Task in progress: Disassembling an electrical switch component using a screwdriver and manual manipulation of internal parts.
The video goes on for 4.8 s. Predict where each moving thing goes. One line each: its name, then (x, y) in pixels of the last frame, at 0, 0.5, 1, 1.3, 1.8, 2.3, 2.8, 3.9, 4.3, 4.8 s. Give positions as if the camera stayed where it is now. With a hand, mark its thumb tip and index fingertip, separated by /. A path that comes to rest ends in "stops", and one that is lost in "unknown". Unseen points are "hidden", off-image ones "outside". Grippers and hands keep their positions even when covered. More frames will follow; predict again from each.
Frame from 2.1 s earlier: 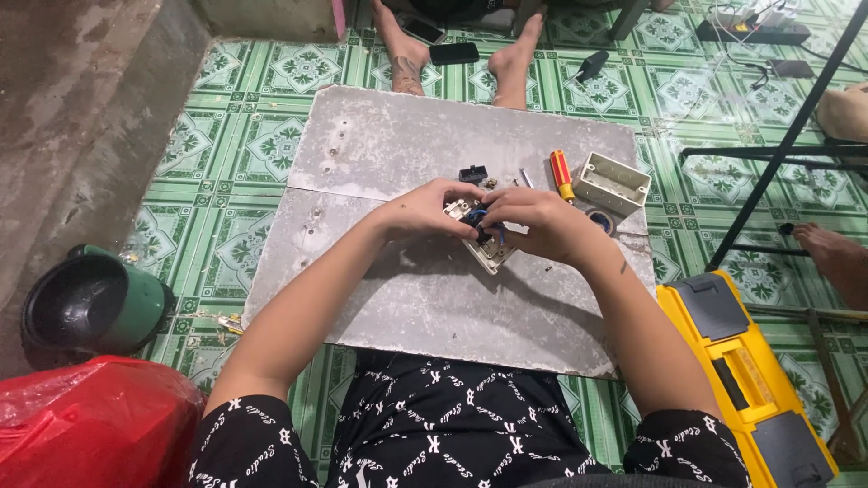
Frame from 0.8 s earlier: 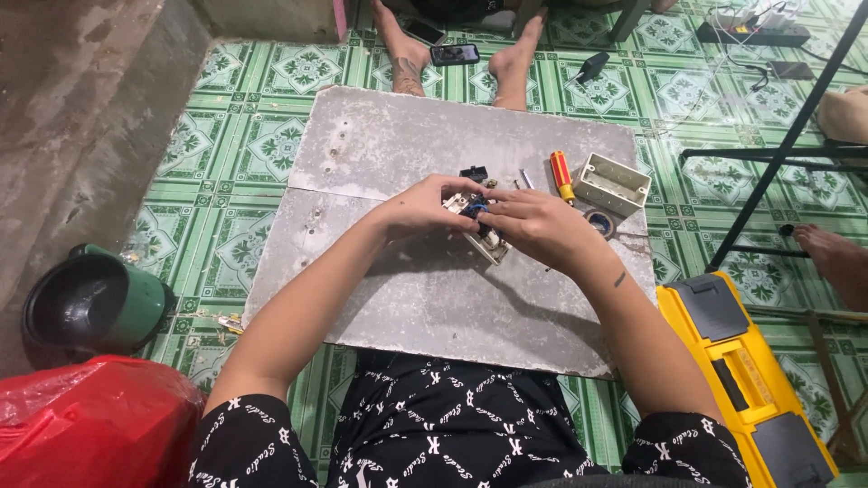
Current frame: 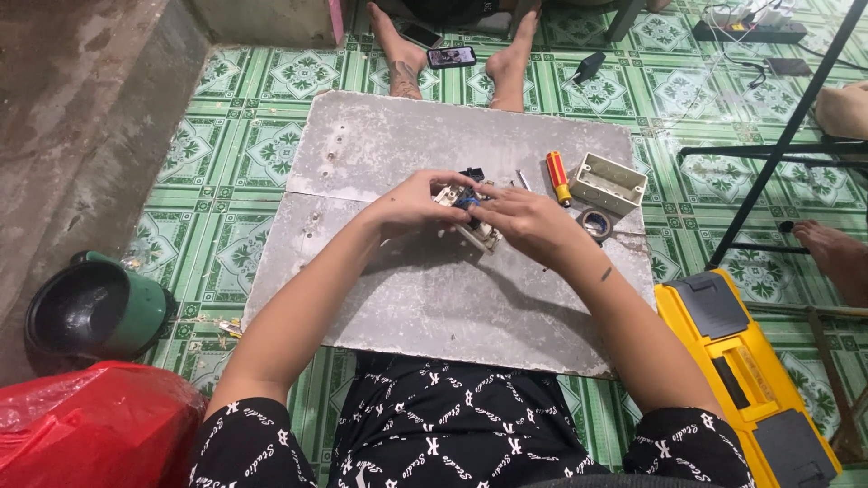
white switch plate with black module and blue wires: (467, 213) (472, 211) (475, 208) (473, 206) (471, 207) (471, 214) (469, 219) (470, 214) (466, 211) (472, 185)
left hand: (468, 211)/(475, 177) (475, 213)/(482, 177) (478, 214)/(484, 175) (475, 212)/(481, 173) (475, 215)/(481, 180) (470, 218)/(480, 184) (469, 222)/(480, 187) (474, 212)/(479, 184) (476, 214)/(475, 182) (472, 197)/(463, 162)
right hand: (494, 216)/(470, 212) (495, 207)/(479, 210) (494, 217)/(479, 210) (489, 211)/(472, 200) (487, 212)/(473, 205) (485, 218)/(479, 217) (489, 225)/(475, 223) (487, 211)/(467, 197) (474, 215)/(459, 197) (484, 201)/(498, 155)

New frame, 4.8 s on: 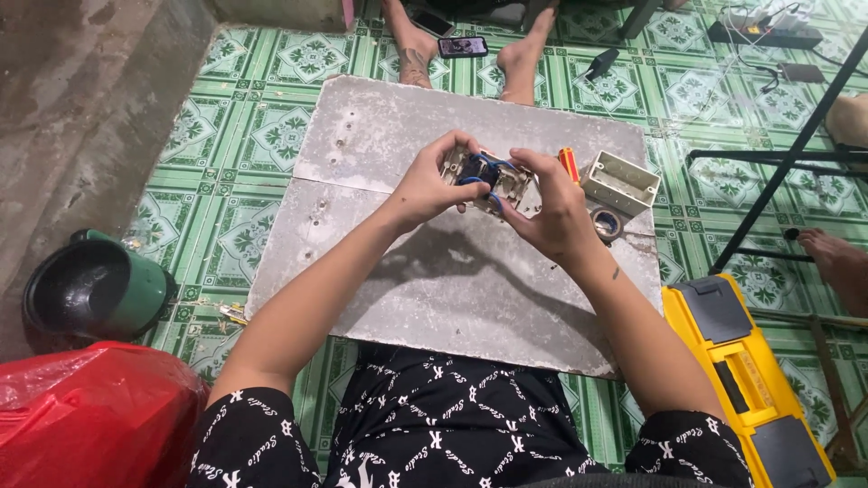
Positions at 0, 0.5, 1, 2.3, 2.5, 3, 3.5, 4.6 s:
white switch plate with black module and blue wires: (486, 178) (487, 180) (491, 183) (487, 176) (486, 181) (484, 182) (482, 176) (491, 198)
left hand: (485, 190)/(477, 154) (493, 193)/(481, 158) (493, 204)/(491, 160) (486, 197)/(489, 155) (490, 207)/(495, 165) (486, 205)/(492, 164) (483, 188)/(483, 152) (493, 212)/(502, 175)
right hand: (497, 195)/(514, 149) (490, 199)/(504, 145) (493, 200)/(505, 156) (498, 203)/(496, 200) (497, 211)/(495, 208) (496, 213)/(501, 209) (502, 190)/(501, 189) (512, 185)/(514, 189)

